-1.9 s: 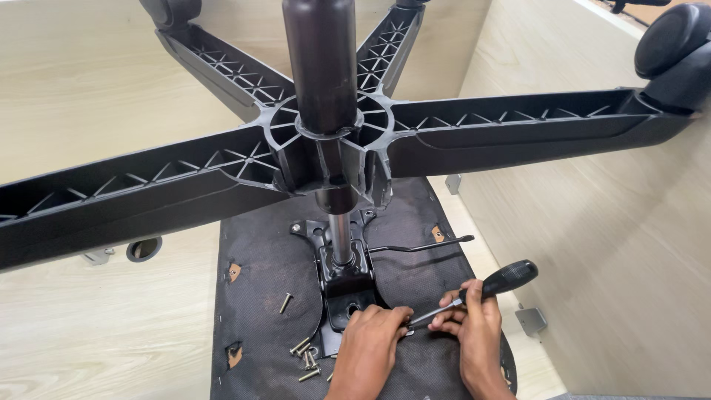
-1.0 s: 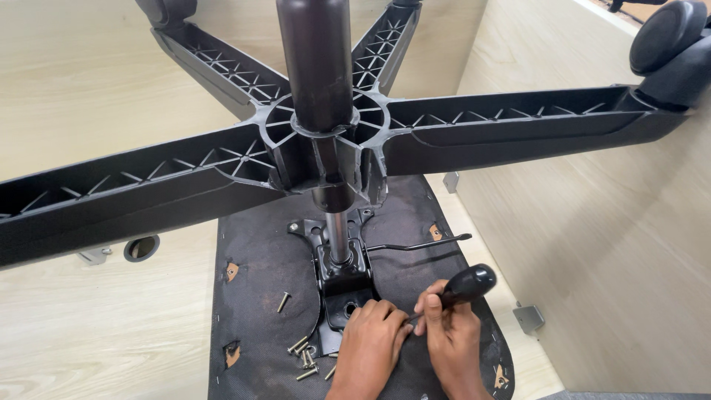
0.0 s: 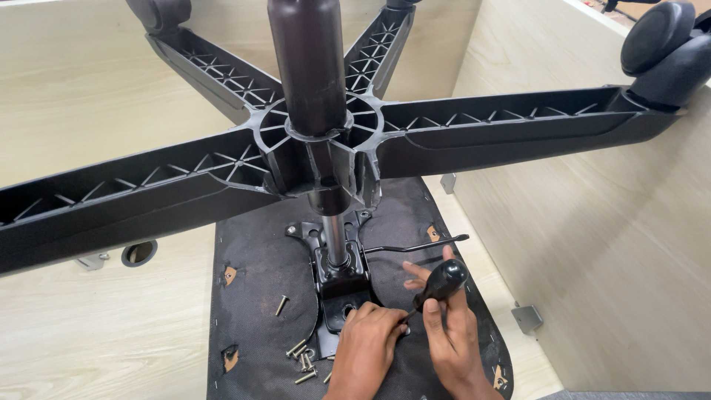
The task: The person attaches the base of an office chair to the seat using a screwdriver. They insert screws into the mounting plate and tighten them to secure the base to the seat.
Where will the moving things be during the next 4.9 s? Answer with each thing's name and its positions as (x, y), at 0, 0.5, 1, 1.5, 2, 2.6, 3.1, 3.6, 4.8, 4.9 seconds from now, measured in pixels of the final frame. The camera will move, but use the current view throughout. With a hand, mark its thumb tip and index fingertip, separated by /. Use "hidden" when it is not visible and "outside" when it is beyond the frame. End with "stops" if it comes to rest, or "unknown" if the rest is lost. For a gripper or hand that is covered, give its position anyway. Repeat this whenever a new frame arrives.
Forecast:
black-handled screwdriver: (435, 289) (423, 281) (418, 282) (412, 278) (414, 278) (411, 283) (411, 285) (412, 285) (406, 289) (407, 288)
left hand: (407, 326)/(405, 315) (407, 324)/(404, 314) (376, 327)/(375, 305) (338, 331)/(318, 294) (338, 329)/(318, 292) (339, 330)/(320, 295) (330, 326)/(319, 296) (292, 324)/(297, 299) (289, 362)/(294, 325) (291, 361)/(294, 327)
right hand: (433, 295)/(447, 251) (420, 282)/(440, 237) (407, 274)/(419, 245) (406, 267)/(415, 241) (413, 264)/(417, 242) (422, 271)/(416, 250) (412, 271)/(415, 255) (400, 273)/(410, 251) (405, 282)/(408, 257) (405, 282)/(408, 256)

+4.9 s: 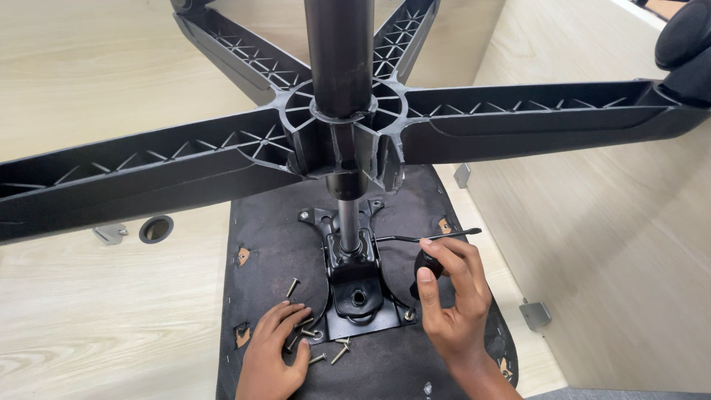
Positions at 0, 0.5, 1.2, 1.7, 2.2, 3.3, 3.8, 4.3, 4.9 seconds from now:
left hand: (302, 343)/(306, 311) (312, 347)/(310, 302) (310, 346)/(311, 314) (311, 343)/(317, 313) (327, 318)/(321, 309) (310, 329)/(313, 317) (296, 326)/(308, 314) (301, 329)/(308, 315) (303, 331)/(311, 317)
right hand: (422, 268)/(426, 242) (420, 268)/(428, 243) (427, 267)/(432, 241) (433, 266)/(441, 242) (429, 267)/(438, 244) (406, 277)/(428, 246) (432, 271)/(433, 247) (446, 268)/(440, 247) (415, 265)/(435, 249)

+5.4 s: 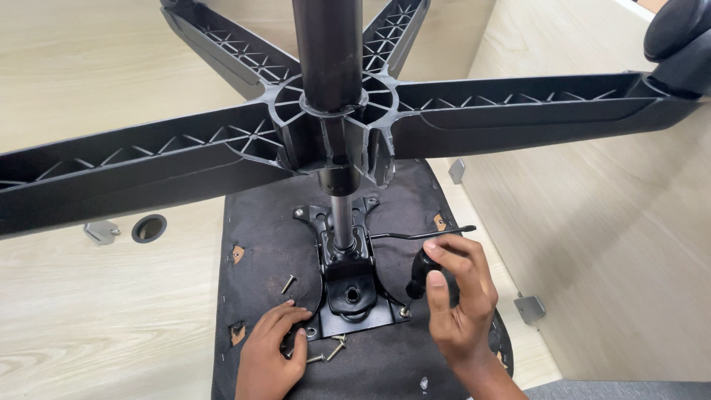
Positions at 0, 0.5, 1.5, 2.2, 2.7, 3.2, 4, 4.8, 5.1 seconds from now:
right hand: (433, 270)/(432, 250) (439, 266)/(442, 250) (417, 260)/(424, 240) (434, 259)/(426, 244) (424, 262)/(427, 242) (410, 260)/(421, 238) (414, 264)/(417, 245) (412, 266)/(411, 245) (429, 270)/(421, 250)

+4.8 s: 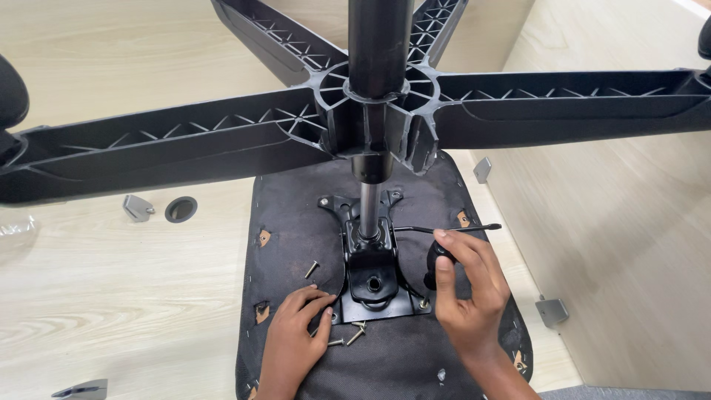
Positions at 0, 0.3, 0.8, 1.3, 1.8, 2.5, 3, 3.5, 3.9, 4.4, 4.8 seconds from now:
black-handled screwdriver: (435, 266) (442, 264) (446, 264) (445, 264) (449, 262) (454, 259) (452, 265) (460, 269) (461, 272) (470, 274) (462, 272)
silver screw: (424, 304) (426, 303) (427, 302) (428, 300) (429, 300) (433, 296) (434, 298) (435, 300) stops
right hand: (439, 252)/(440, 232) (456, 257)/(449, 236) (460, 257)/(454, 237) (456, 250)/(453, 235) (447, 250)/(460, 237) (472, 246)/(462, 232) (468, 249)/(457, 234) (473, 257)/(467, 242) (461, 266)/(472, 248) (486, 265)/(493, 248) (462, 264)/(476, 247)

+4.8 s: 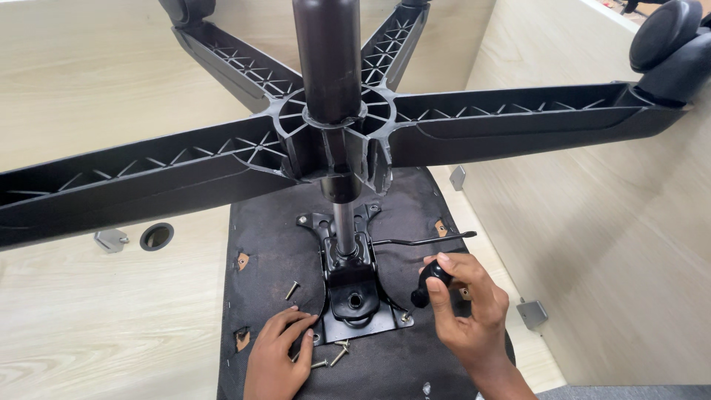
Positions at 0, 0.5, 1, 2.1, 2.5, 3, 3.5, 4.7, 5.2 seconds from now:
black-handled screwdriver: (429, 284) (426, 283) (428, 280) (424, 274) (441, 267) (379, 266) hidden (360, 249) (363, 248)
left hand: (308, 332)/(313, 318) (307, 332)/(313, 319) (307, 333)/(313, 320) (295, 338)/(303, 317) (292, 331)/(294, 322) (307, 342)/(306, 329) (312, 332)/(306, 322) (300, 344)/(303, 325) (307, 339)/(306, 329)
right hand: (429, 277)/(441, 259) (429, 275)/(438, 260) (433, 272)/(446, 262) (411, 262)/(431, 245) (453, 239)/(445, 225) (351, 272)/(375, 246) (340, 259)/(362, 235) (338, 249)/(351, 228) (339, 250)/(352, 231)

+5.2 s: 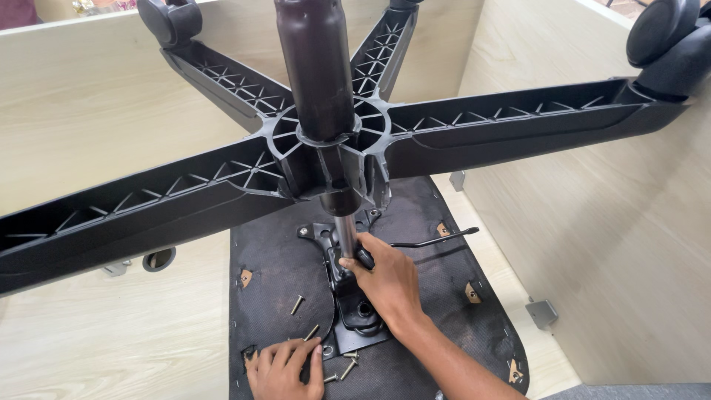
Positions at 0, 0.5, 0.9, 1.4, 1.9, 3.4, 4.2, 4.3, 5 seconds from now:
left hand: (313, 352)/(312, 342) (312, 347)/(310, 342) (311, 347)/(310, 342) (314, 348)/(314, 335) (308, 347)/(308, 336) (329, 353)/(323, 348) stops

